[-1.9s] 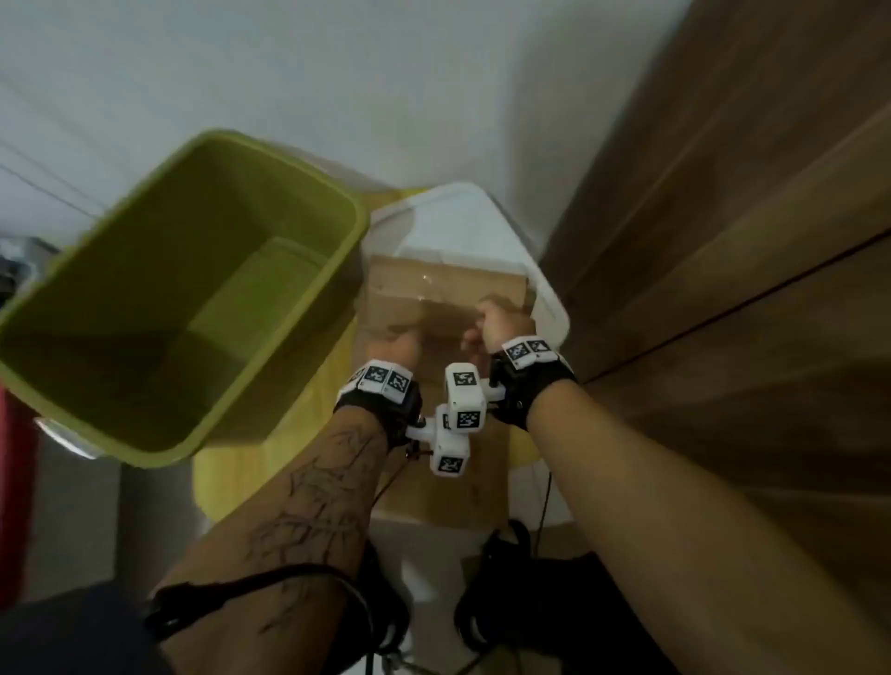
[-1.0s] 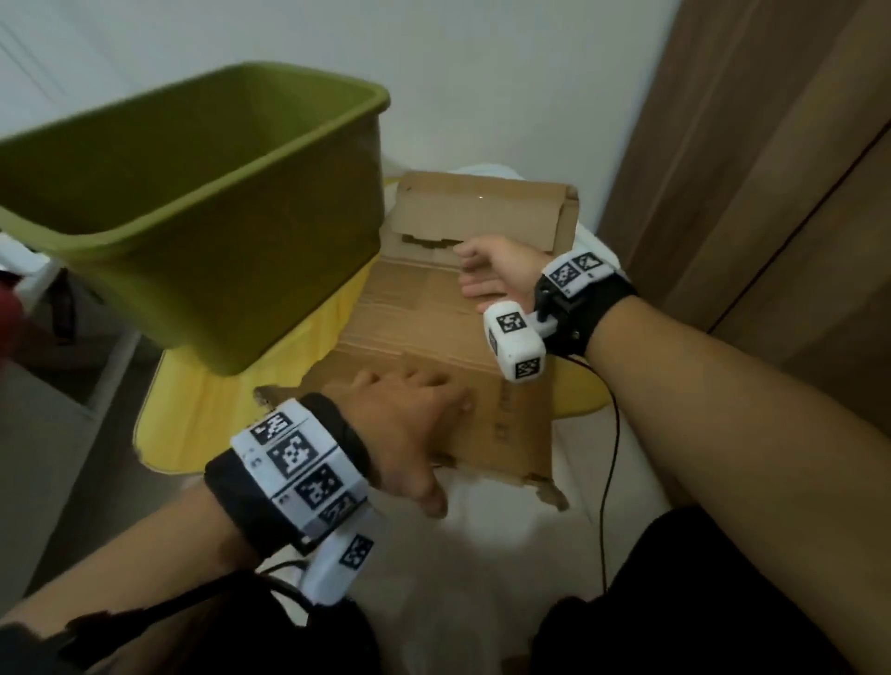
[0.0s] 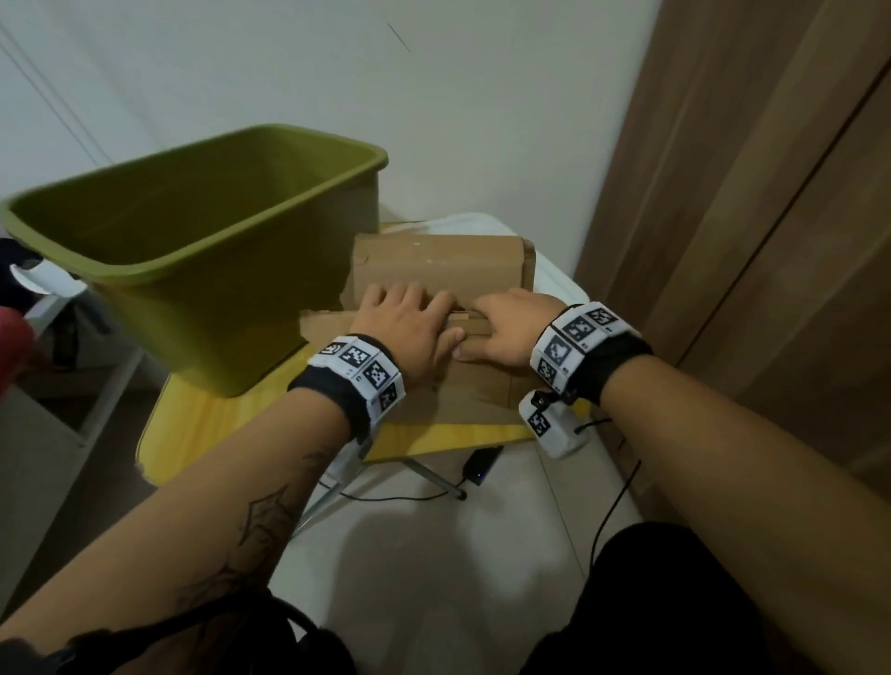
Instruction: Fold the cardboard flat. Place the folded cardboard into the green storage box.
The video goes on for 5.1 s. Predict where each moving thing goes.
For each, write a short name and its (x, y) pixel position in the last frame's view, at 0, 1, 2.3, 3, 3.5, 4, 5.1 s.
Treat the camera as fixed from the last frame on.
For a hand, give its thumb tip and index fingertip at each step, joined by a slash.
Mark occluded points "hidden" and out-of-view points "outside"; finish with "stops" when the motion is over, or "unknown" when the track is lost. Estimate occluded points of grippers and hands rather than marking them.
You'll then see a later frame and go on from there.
brown cardboard: (440, 320) (442, 373) (445, 433) (437, 410) (422, 428) (410, 444) (132, 119)
green storage box: (216, 250) (216, 250) (216, 250) (216, 250) (216, 250) (216, 250) (231, 266)
left hand: (462, 328)/(446, 309) (459, 420)/(436, 371) (422, 412)/(391, 399) (431, 386)/(424, 337) (427, 431)/(376, 389) (421, 478)/(384, 474) (149, 308)/(113, 240)
right hand: (448, 353)/(483, 338) (458, 420)/(461, 386) (481, 407)/(510, 400) (450, 373)/(484, 355) (457, 389)/(492, 377) (447, 405)/(494, 404) (191, 96)/(228, 171)

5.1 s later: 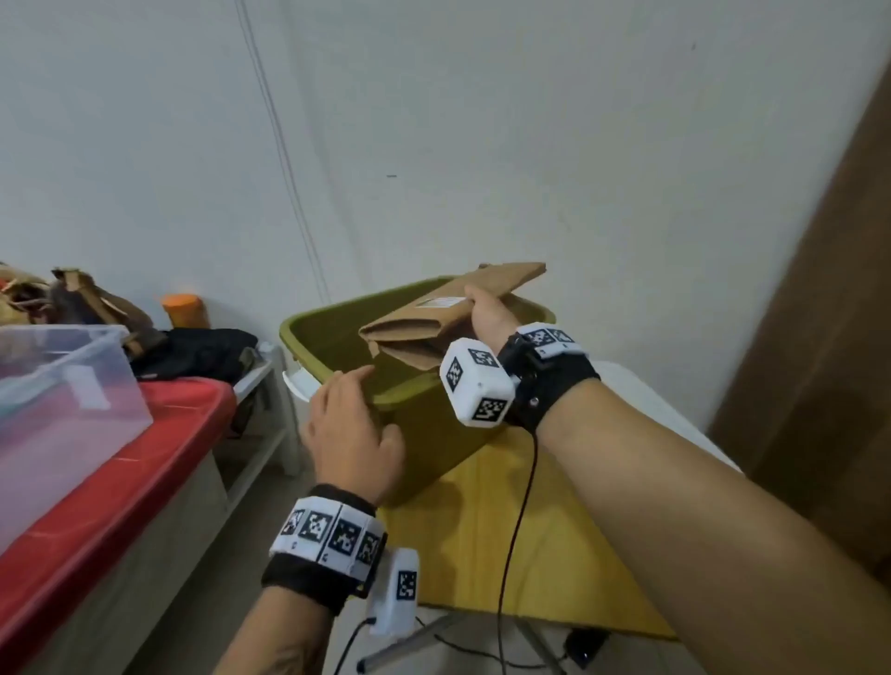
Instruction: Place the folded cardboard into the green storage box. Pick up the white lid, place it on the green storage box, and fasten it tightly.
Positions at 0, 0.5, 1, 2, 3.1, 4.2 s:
brown cardboard: (445, 309) (509, 365) (509, 365) (509, 365) hidden hidden
green storage box: (404, 383) (429, 378) (446, 385) (480, 393) (487, 421) (508, 444)
white plastic lid: (647, 411) (647, 411) (627, 434) (569, 286) (493, 329) (520, 349)
left hand: (386, 427)/(375, 370) (454, 441)/(456, 408) (529, 464)/(534, 437) (485, 420)/(427, 439) (458, 370)/(467, 388) (457, 388)/(425, 389)
right hand: (460, 283)/(456, 327) (527, 334)/(520, 341) (676, 494)/(701, 510) (641, 325)/(678, 322) (578, 357)/(595, 360) (576, 382)/(601, 398)

